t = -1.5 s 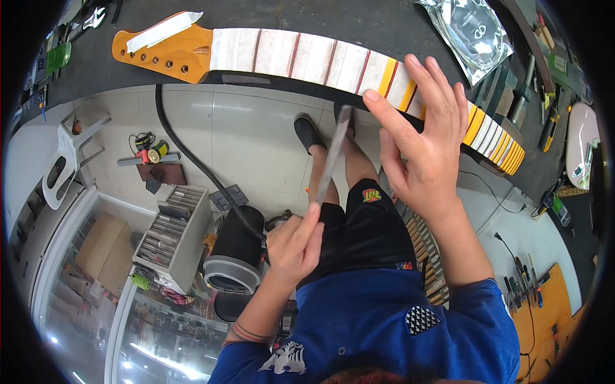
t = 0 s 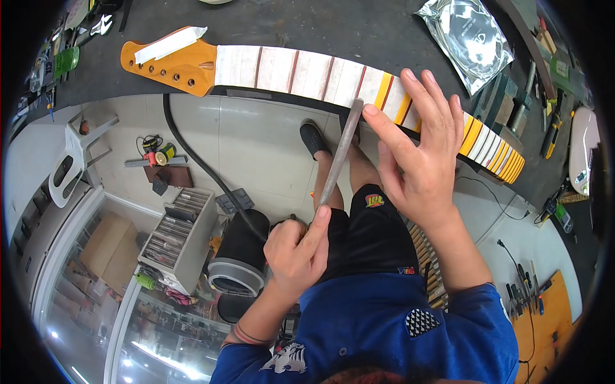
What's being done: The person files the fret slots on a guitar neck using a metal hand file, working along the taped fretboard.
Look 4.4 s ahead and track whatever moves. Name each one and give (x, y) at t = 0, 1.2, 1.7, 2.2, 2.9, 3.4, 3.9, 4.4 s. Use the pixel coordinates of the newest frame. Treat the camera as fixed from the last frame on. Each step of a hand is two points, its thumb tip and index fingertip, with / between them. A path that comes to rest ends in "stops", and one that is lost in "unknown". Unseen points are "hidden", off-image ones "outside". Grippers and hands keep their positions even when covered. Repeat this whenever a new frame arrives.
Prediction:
metal hand file: (340, 154) (367, 55) (369, 52) (366, 55) (342, 145) (343, 143) (351, 116) (357, 98)
left hand: (318, 222)/(324, 200) (346, 157)/(354, 114) (353, 153)/(359, 105) (352, 158)/(356, 112) (320, 214)/(329, 189) (325, 212)/(330, 190) (325, 205)/(330, 178) (334, 192)/(339, 160)

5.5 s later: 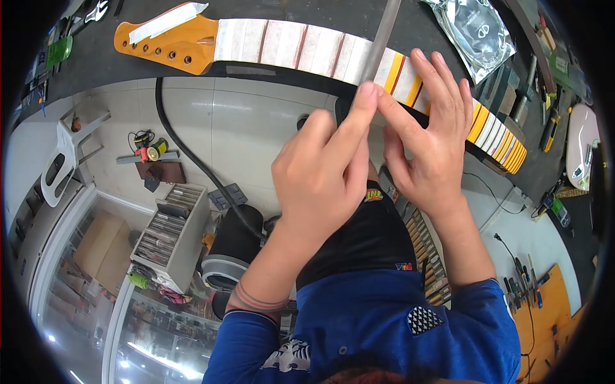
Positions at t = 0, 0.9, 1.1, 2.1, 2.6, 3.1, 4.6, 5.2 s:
metal hand file: (382, 36) (377, 46) (360, 96) (344, 141) (345, 132) (337, 150) (333, 162) (344, 106)
left hand: (351, 141)/(366, 96) (348, 154)/(357, 113) (332, 186)/(339, 156) (324, 210)/(329, 191) (323, 202)/(329, 176) (319, 215)/(324, 195) (317, 224)/(313, 203) (319, 194)/(316, 172)

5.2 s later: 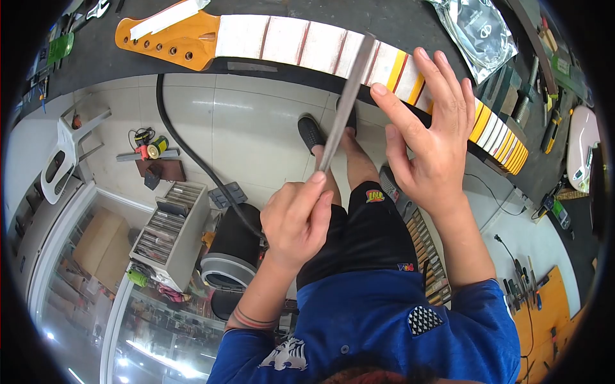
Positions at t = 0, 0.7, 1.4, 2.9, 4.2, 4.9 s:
metal hand file: (346, 104) (376, 60) (355, 112) (355, 117) (331, 133) (389, 98)
left hand: (320, 192)/(317, 170) (346, 157)/(352, 123) (329, 195)/(333, 171) (334, 189)/(335, 158) (323, 211)/(311, 183) (357, 188)/(361, 153)

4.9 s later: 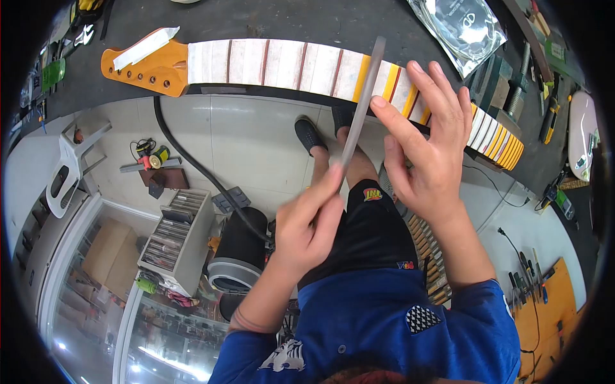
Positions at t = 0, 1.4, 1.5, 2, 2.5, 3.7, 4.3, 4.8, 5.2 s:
metal hand file: (363, 104) (356, 121) (380, 47) (383, 37) (381, 38) (356, 119) (340, 144) (365, 100) (354, 132)
left hand: (337, 196)/(336, 163) (332, 210)/(333, 178) (358, 159)/(356, 110) (362, 140)/(362, 94) (363, 145)/(365, 95) (335, 206)/(337, 178) (324, 217)/(316, 192) (342, 190)/(338, 153) (331, 205)/(334, 177)

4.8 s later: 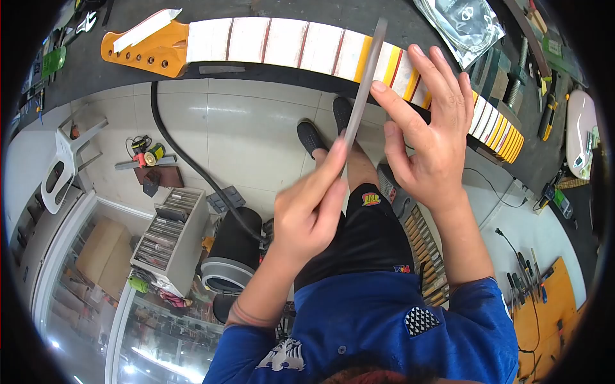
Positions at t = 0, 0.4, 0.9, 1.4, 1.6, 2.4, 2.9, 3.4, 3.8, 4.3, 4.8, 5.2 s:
metal hand file: (366, 83) (354, 118) (360, 100) (336, 150) (337, 133) (351, 122) (335, 153) (348, 138) (376, 40) (373, 44) (368, 62) (376, 26)
left hand: (342, 176)/(339, 135) (330, 195)/(334, 163) (336, 193)/(339, 158) (322, 220)/(318, 195) (324, 209)/(317, 182) (330, 197)/(332, 164) (323, 222)/(321, 198) (325, 216)/(332, 191) (356, 147)/(369, 95) (349, 153)/(364, 107) (344, 167)/(355, 124) (359, 141)/(367, 86)

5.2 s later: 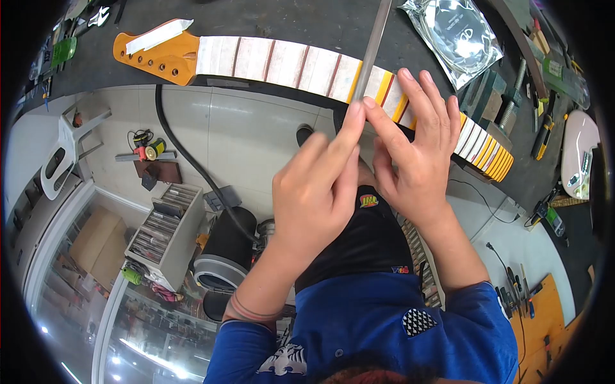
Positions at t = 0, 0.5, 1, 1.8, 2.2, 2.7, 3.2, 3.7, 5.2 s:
metal hand file: (372, 51) (369, 64) (361, 89) (375, 46) (369, 64) (372, 53) (374, 49) (373, 51) (373, 70)
left hand: (348, 157)/(358, 108) (341, 166)/(350, 123) (334, 186)/(343, 147) (353, 155)/(362, 106) (345, 169)/(354, 126) (348, 158)/(358, 110) (352, 155)/(359, 107) (349, 159)/(358, 112) (348, 167)/(350, 117)

